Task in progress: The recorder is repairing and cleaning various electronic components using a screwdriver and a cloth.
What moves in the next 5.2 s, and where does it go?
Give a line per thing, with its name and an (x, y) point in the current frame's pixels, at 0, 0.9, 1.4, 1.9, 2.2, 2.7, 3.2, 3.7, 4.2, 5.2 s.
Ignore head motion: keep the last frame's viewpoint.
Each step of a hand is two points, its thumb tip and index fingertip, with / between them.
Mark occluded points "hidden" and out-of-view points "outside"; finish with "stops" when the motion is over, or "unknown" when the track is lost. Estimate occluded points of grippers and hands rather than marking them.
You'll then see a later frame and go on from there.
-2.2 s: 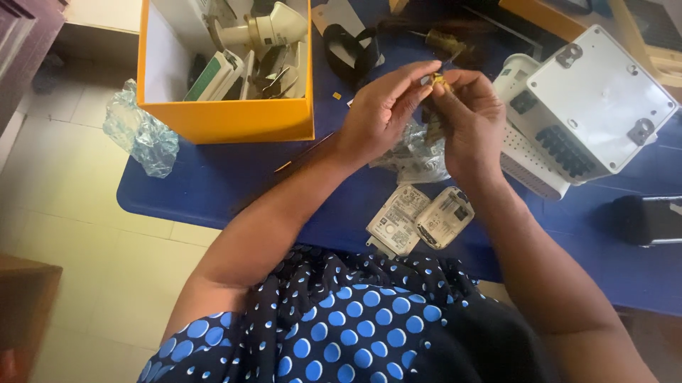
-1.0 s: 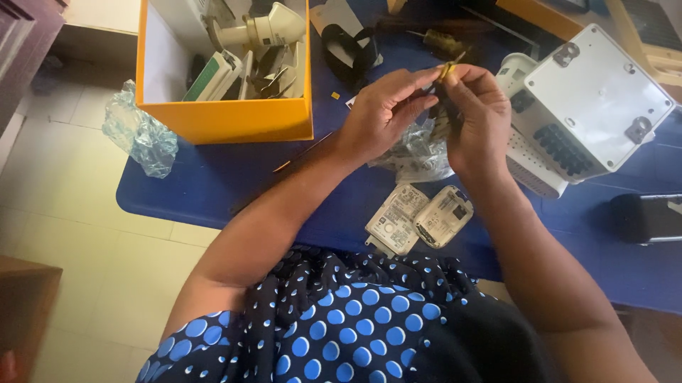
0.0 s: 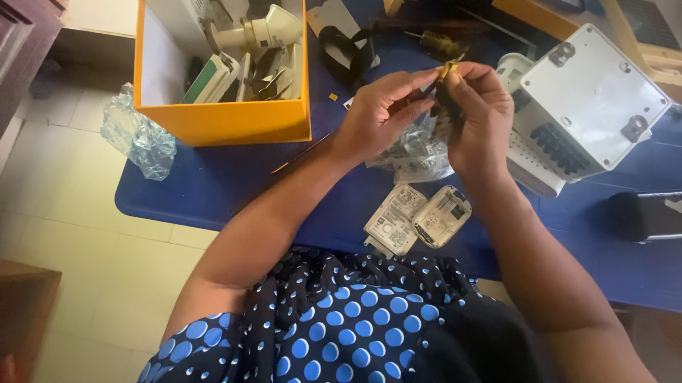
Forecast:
yellow patterned cloth: (445, 96) (461, 88) (434, 104) (430, 104) (445, 92) (458, 94) (443, 117) (450, 122) (388, 85) (442, 85)
small blue-handled tool: (443, 74) (439, 80) (439, 71) (437, 69) (436, 82) (415, 60) (416, 63) (417, 90) (334, 77) hidden
left hand: (429, 107)/(438, 71) (425, 101)/(439, 71) (425, 95)/(435, 64) (425, 98)/(434, 64) (425, 103)/(436, 72) (406, 78)/(416, 61) (409, 85)/(418, 55) (413, 101)/(421, 78) (317, 84)/(319, 68) (361, 118)/(345, 96)
right hand: (456, 75)/(459, 71) (483, 63)/(480, 66) (440, 83)/(443, 80) (437, 84)/(440, 83) (458, 73)/(458, 71) (479, 85)/(481, 72) (456, 79)/(450, 89) (447, 87)/(451, 81) (354, 82)/(356, 73) (409, 80)/(411, 73)

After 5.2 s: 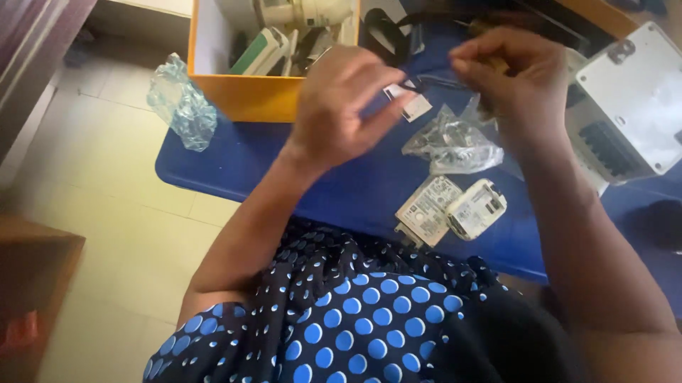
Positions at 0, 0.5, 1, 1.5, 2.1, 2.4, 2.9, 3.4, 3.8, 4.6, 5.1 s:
yellow patterned cloth: (493, 72) (460, 58) (407, 38) (356, 20) (499, 81) (503, 82) (532, 87) (548, 79) (517, 89) (482, 91) (495, 82)
long hacksaw blade: (338, 145) (338, 145) (338, 145) (338, 145) (338, 145) (338, 145) (338, 145) (338, 145) (338, 145) (338, 145) (474, 67)
left hand: (409, 99)/(396, 75) (378, 68)/(382, 41) (294, 33)/(301, 9) (289, 15)/(293, 2) (435, 92)/(450, 73) (425, 96)/(433, 88) (424, 97)/(426, 77) (401, 93)/(404, 86) (401, 89)/(407, 79) (399, 85)/(408, 71) (431, 84)/(431, 67)
right hand: (459, 65)/(462, 57) (430, 45)/(431, 35) (330, 18)/(327, 22) (328, 26)/(330, 23) (477, 75)/(474, 65) (482, 73)/(481, 61) (557, 36)/(555, 33) (581, 30)/(569, 36) (521, 53)/(521, 51) (453, 87)/(457, 80) (468, 78)/(478, 59)

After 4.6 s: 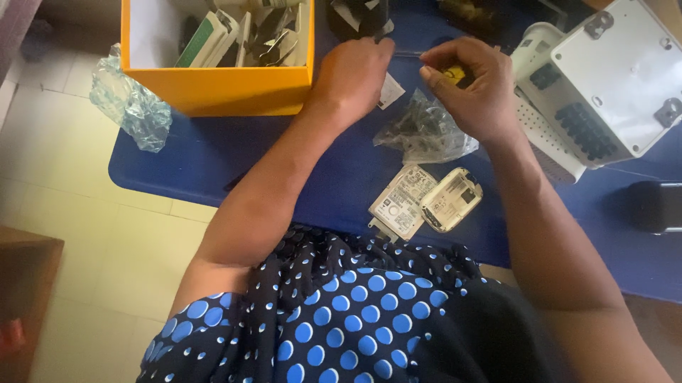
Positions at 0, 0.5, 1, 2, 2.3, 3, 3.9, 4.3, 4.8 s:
yellow patterned cloth: (456, 74) (469, 64) (488, 67) (461, 70) (392, 114) (385, 88) (418, 50) (387, 80) (347, 140)
long hacksaw blade: (234, 184) (424, 55) (447, 58) (398, 65) (397, 75) (394, 63) (394, 78) (387, 82) (373, 78)
left hand: (372, 71)/(381, 55) (402, 69)/(401, 51) (433, 70)/(427, 59) (419, 26)/(428, 19) (421, 26)/(430, 20) (412, 23)/(425, 17) (408, 37)/(444, 13) (403, 28)/(432, 3) (388, 12)/outside
right hand: (425, 71)/(430, 63) (440, 61)/(450, 40) (469, 39)/(479, 31) (483, 59)/(466, 21) (410, 122)/(405, 105) (404, 106)/(393, 91) (433, 67)/(433, 50) (389, 105)/(390, 84) (367, 152)/(359, 145)

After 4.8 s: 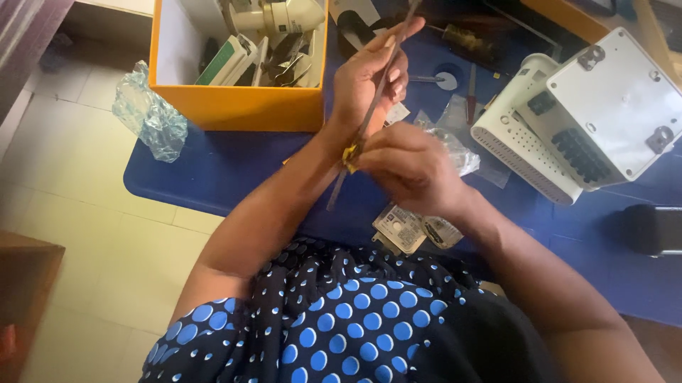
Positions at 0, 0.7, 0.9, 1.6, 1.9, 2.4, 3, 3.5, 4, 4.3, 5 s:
yellow patterned cloth: (352, 157) (376, 129) (400, 103) (470, 56) (507, 38) (517, 69) (468, 93) (497, 66) (433, 78) (414, 89) (348, 180)
long hacksaw blade: (375, 101) (398, 95) (407, 92) (444, 86) (456, 88) (453, 87) (441, 77) (449, 91) (420, 86) (407, 90) (382, 87)
left hand: (390, 43)/(418, 23) (406, 59)/(429, 42) (412, 65)/(427, 45) (448, 108)/(458, 74) (447, 113)/(463, 84) (446, 111)/(460, 78) (440, 90)/(453, 47) (439, 96)/(457, 70) (416, 73)/(434, 49) (405, 65)/(424, 41) (383, 53)/(397, 31)
right hand: (370, 169)/(362, 162) (396, 143)/(381, 137) (420, 120)/(408, 110) (491, 67)/(481, 55) (530, 35)/(531, 30) (544, 38)/(562, 19) (472, 71)/(480, 61) (513, 48)/(532, 35) (436, 95)/(436, 78) (417, 107)/(415, 93) (370, 192)/(355, 187)

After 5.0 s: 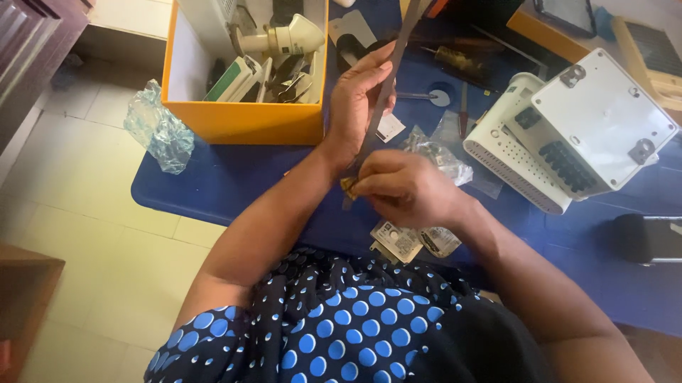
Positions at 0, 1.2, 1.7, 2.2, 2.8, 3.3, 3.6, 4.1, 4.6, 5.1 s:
yellow patterned cloth: (350, 187) (431, 91) (504, 73) (515, 68) (530, 79) (521, 82) (423, 130) (389, 175) (414, 163) (412, 162)
long hacksaw blade: (384, 98) (412, 116) (419, 130) (426, 124) (434, 128) (431, 116) (412, 97) (396, 68) (425, 78) (396, 76)
left hand: (384, 66)/(398, 45) (421, 93)/(441, 77) (435, 116)/(456, 89) (435, 120)/(454, 94) (441, 130)/(462, 99) (436, 110)/(453, 82) (419, 77)/(415, 30) (400, 62)/(385, 20) (399, 62)/(441, 53) (392, 52)/(401, 32)
right hand: (371, 199)/(357, 194) (450, 100)/(444, 90) (530, 59)/(532, 51) (556, 60)/(556, 48) (559, 46)/(564, 44) (545, 54)/(544, 48) (433, 99)/(435, 96) (391, 154)/(393, 141) (415, 137)/(417, 121) (412, 124)/(407, 120)

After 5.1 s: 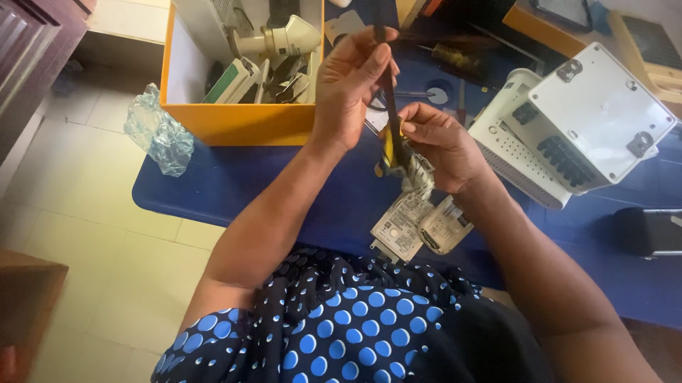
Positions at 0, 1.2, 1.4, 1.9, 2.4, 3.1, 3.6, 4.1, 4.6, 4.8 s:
yellow patterned cloth: (406, 162) (404, 151) (403, 156) (405, 162) (407, 159) (338, 37) hidden hidden hidden hidden
long hacksaw blade: (387, 77) (378, 58) (377, 56) (373, 56) (358, 45) outside outside stops
white vented plastic device: (209, 23) (209, 23) (209, 23) (209, 23) (209, 23) outside outside outside outside outside
left hand: (382, 53)/(390, 33) (395, 67)/(404, 45) (393, 65)/(404, 45) (388, 67)/(398, 46) (373, 57)/(383, 30) outside/(214, 2) (209, 12)/outside (215, 25)/(207, 11) (217, 40)/(196, 5) (208, 30)/(197, 12)
right hand: (405, 123)/(400, 119) (400, 128)/(404, 118) (396, 137)/(400, 126) (395, 144)/(397, 135) (397, 137)/(401, 128) (311, 23)/(330, 26) (231, 3)/outside (231, 29)/(244, 1) (243, 33)/(252, 3) (243, 33)/outside

